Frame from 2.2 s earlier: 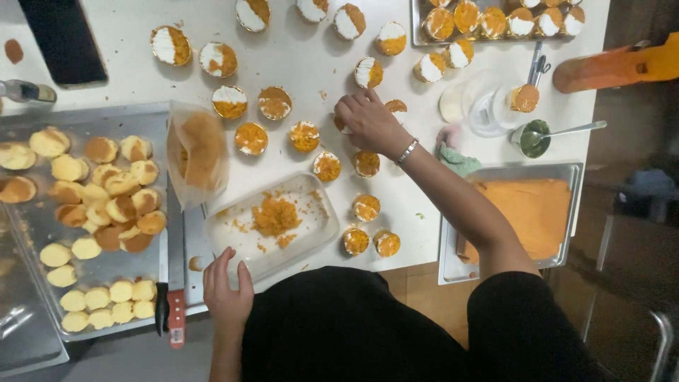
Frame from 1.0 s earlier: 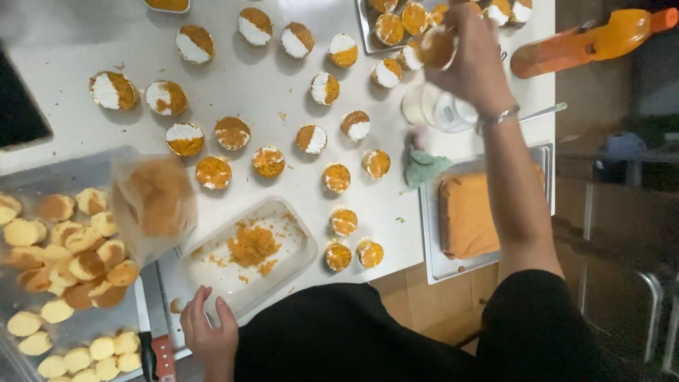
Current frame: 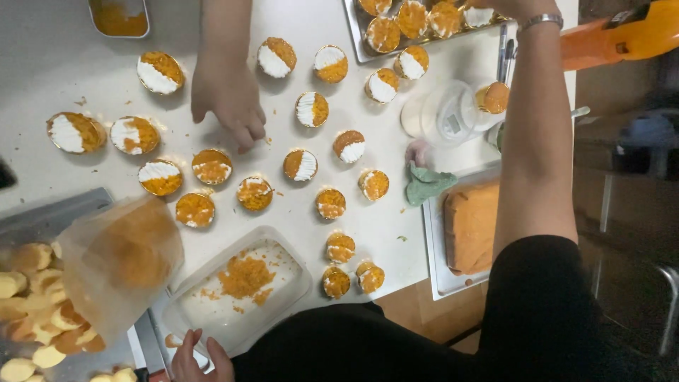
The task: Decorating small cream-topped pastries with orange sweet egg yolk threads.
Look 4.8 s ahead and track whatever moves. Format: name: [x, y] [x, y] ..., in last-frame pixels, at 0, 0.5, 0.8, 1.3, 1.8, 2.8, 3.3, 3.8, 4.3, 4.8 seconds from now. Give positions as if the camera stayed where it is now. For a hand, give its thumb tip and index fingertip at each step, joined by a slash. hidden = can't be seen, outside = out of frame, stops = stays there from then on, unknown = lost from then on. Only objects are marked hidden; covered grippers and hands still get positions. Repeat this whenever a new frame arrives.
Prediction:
half-topped cream pastry cup: [477, 15] [479, 18] [479, 19] [445, 118] [286, 224] stops
orange-topped pastry cup: [255, 193] [255, 193] [255, 193] [255, 193] [255, 193] [259, 181] [491, 18] [474, 15] [468, 20] [468, 20]
half-topped cream pastry cup: [494, 38] [494, 38] [494, 38] [494, 38] [494, 38] [494, 38] [499, 29] [503, 22] [506, 16] [513, 14]
left hand: [212, 340]/[190, 332] [205, 345]/[186, 339] [204, 345]/[184, 339] [215, 333]/[197, 322] [222, 334]/[210, 320] [212, 337]/[198, 324] [210, 334]/[194, 323] [207, 348]/[194, 343] [189, 349]/[168, 345] [198, 351]/[180, 345]

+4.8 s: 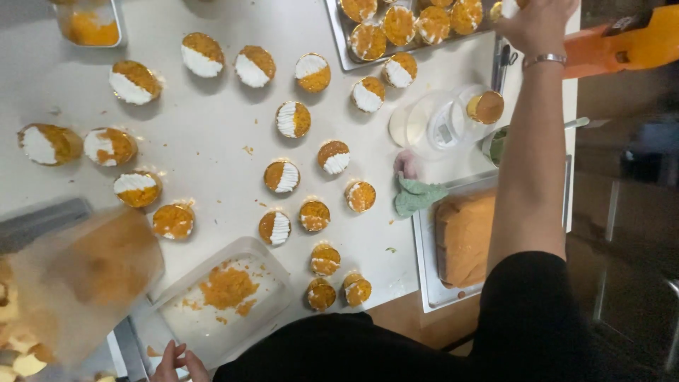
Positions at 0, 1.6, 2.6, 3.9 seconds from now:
half-topped cream pastry cup: [507, 10] hidden [225, 188] [225, 188]
orange-topped pastry cup: [173, 221] [189, 219] [482, 15] hidden
right hand: [497, 24]/[512, 8] [209, 228]/[184, 192] [465, 26]/outside outside

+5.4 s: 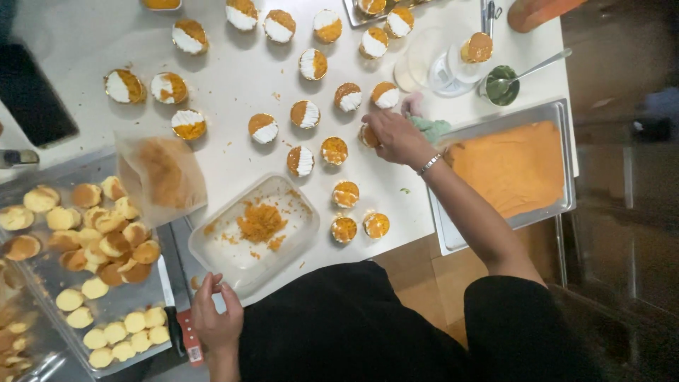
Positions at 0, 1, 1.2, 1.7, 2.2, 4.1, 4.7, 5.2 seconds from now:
orange-topped pastry cup: [370, 135] outside outside outside hidden hidden hidden hidden
half-topped cream pastry cup: hidden hidden hidden hidden outside [376, 152] stops
half-topped cream pastry cup: outside outside outside outside outside outside [417, 179] [398, 184]
right hand: [381, 145]/[367, 120] outside outside unknown

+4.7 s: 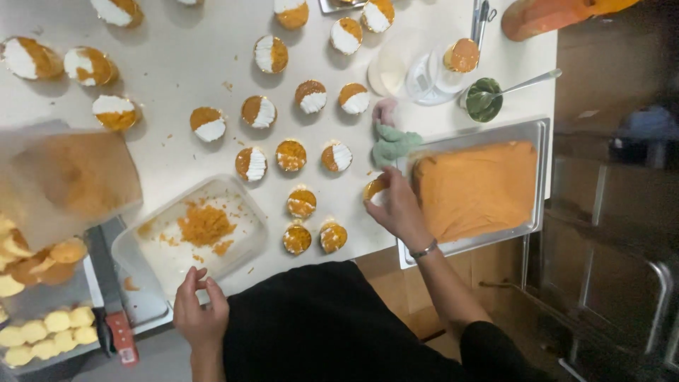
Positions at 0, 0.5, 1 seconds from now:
half-topped cream pastry cup: [378, 191] [355, 196] [357, 196]
left hand: [207, 280]/[192, 268] [178, 299]/[160, 289] [167, 298]/[150, 288]
right hand: [368, 199]/[386, 167] [342, 225]/[353, 195] [334, 254]/[334, 227]

